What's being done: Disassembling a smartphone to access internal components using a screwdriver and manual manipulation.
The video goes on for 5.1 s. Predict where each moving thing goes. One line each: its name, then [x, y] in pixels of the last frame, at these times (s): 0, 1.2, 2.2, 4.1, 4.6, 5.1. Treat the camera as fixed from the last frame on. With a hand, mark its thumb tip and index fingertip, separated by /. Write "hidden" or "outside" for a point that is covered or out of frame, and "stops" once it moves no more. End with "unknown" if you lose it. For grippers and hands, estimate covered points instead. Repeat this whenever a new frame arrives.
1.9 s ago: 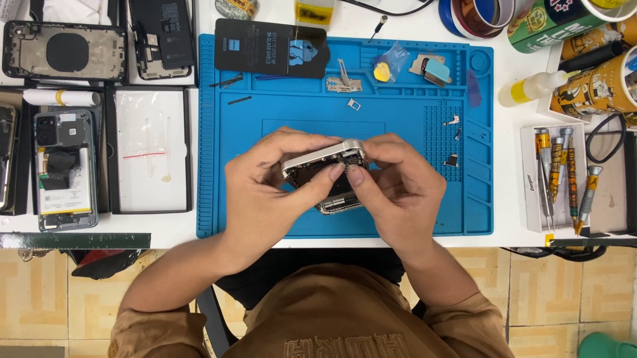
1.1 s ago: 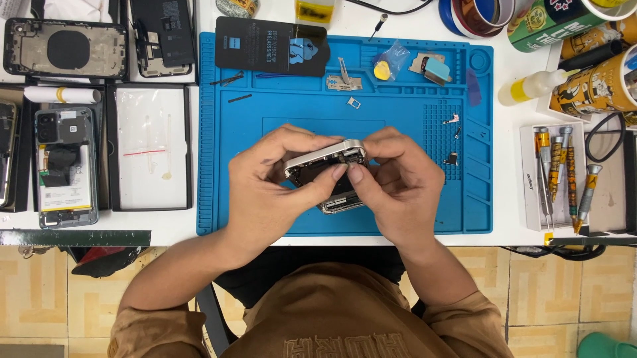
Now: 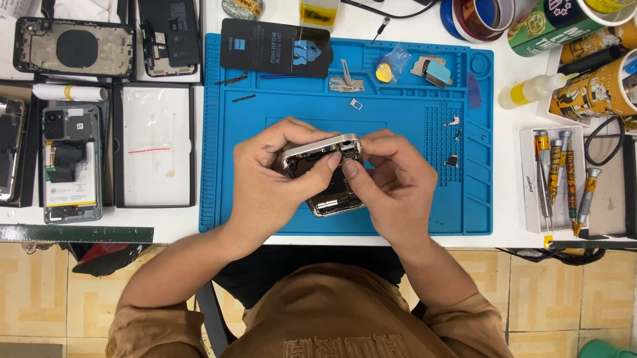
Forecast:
opened white smartphone housing: [327, 177] [329, 176] [329, 190] [339, 191] [346, 197] [344, 208]
left hand: [337, 154]/[331, 144] [338, 154]/[335, 139] [295, 181]/[299, 157] [145, 41]/[109, 87] [265, 261]/[239, 215] [256, 266]/[228, 222]
right hand: [348, 164]/[355, 150] [348, 159]/[353, 146] [324, 208]/[327, 173] [352, 192]/[347, 160] [366, 209]/[362, 178] [368, 224]/[364, 192]

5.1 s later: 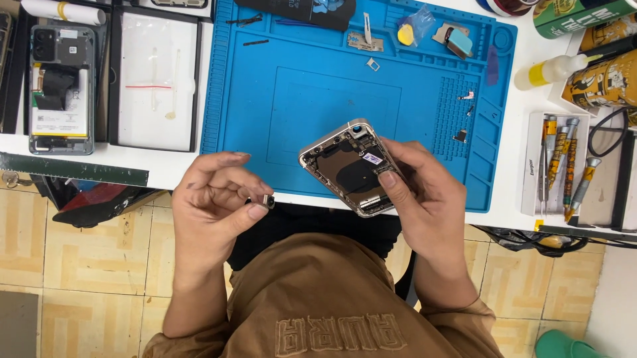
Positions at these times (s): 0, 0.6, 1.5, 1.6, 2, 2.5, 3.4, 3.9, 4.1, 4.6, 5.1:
opened white smartphone housing: [352, 169] [343, 167] [344, 162] [344, 162] [344, 162] [344, 162] [343, 162] [343, 163] [344, 161] [346, 163] [321, 242]
small phone camera module: [266, 201] [256, 203] [274, 206] [273, 204] [299, 163] [289, 117] [283, 118] [285, 120] [285, 118] [310, 129] [322, 217]
left hand: [267, 208]/[241, 159] [253, 209]/[229, 166] [264, 214]/[251, 178] [263, 212]/[250, 177] [268, 173]/[262, 142] [285, 162]/[267, 124] [281, 158]/[266, 125] [283, 158]/[268, 126] [284, 158]/[266, 125] [244, 168]/[202, 125] [308, 232]/[314, 219]
right hand: [386, 175]/[385, 143] [352, 160]/[336, 138] [298, 204]/[290, 202] [295, 202]/[288, 198] [312, 157]/[310, 164] [301, 124]/[295, 118] [301, 129]/[293, 121] [302, 129]/[293, 121] [301, 144]/[302, 109] [316, 190]/[327, 125] [335, 241]/[345, 193]

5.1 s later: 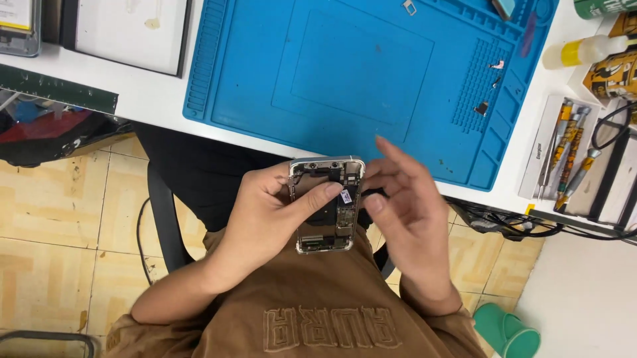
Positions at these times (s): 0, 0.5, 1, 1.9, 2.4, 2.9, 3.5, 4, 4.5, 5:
opened white smartphone housing: [325, 204] [327, 214] [326, 215] [324, 217] [324, 213] [321, 179] [422, 186] [430, 189] [412, 192] [412, 190]
small phone camera module: [352, 170] [365, 183] [360, 185] [357, 186] hidden hidden hidden hidden hidden hidden
left hand: [337, 186]/[341, 172] [361, 199]/[363, 177] [354, 195]/[350, 190] [355, 196]/[341, 200] [358, 192]/[354, 188] [340, 155]/[338, 154] [309, 289]/[351, 174] [302, 202]/[319, 164] [402, 180]/[398, 151] [336, 114]/[339, 117]
right hand: [368, 199]/[383, 145] [368, 193]/[375, 168] [364, 192]/[370, 172] [361, 187]/[367, 175] [361, 182]/[368, 172] [311, 203]/[345, 153] [478, 234]/[396, 180] [505, 232]/[424, 204] [481, 230]/[388, 183] [484, 226]/[395, 196]

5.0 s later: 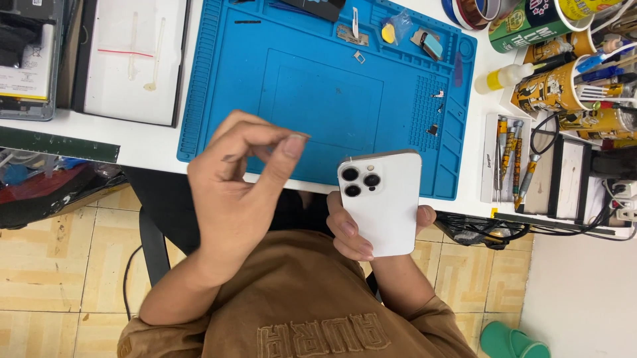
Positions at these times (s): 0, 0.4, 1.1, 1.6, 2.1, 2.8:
opened white smartphone housing: [381, 203] [385, 198] [346, 192] [334, 180] [335, 181] [333, 175]
left hand: [298, 139]/[301, 141] [213, 239]/[240, 255] [277, 198]/[275, 127] [330, 174]/[336, 163] [329, 178]/[340, 172] [320, 174]/[314, 187]
right hand: [426, 215]/[355, 200] [432, 208]/[364, 206] [334, 237]/[351, 155] [357, 175]/[357, 144] [349, 158]/[350, 152] [353, 157]/[347, 140]

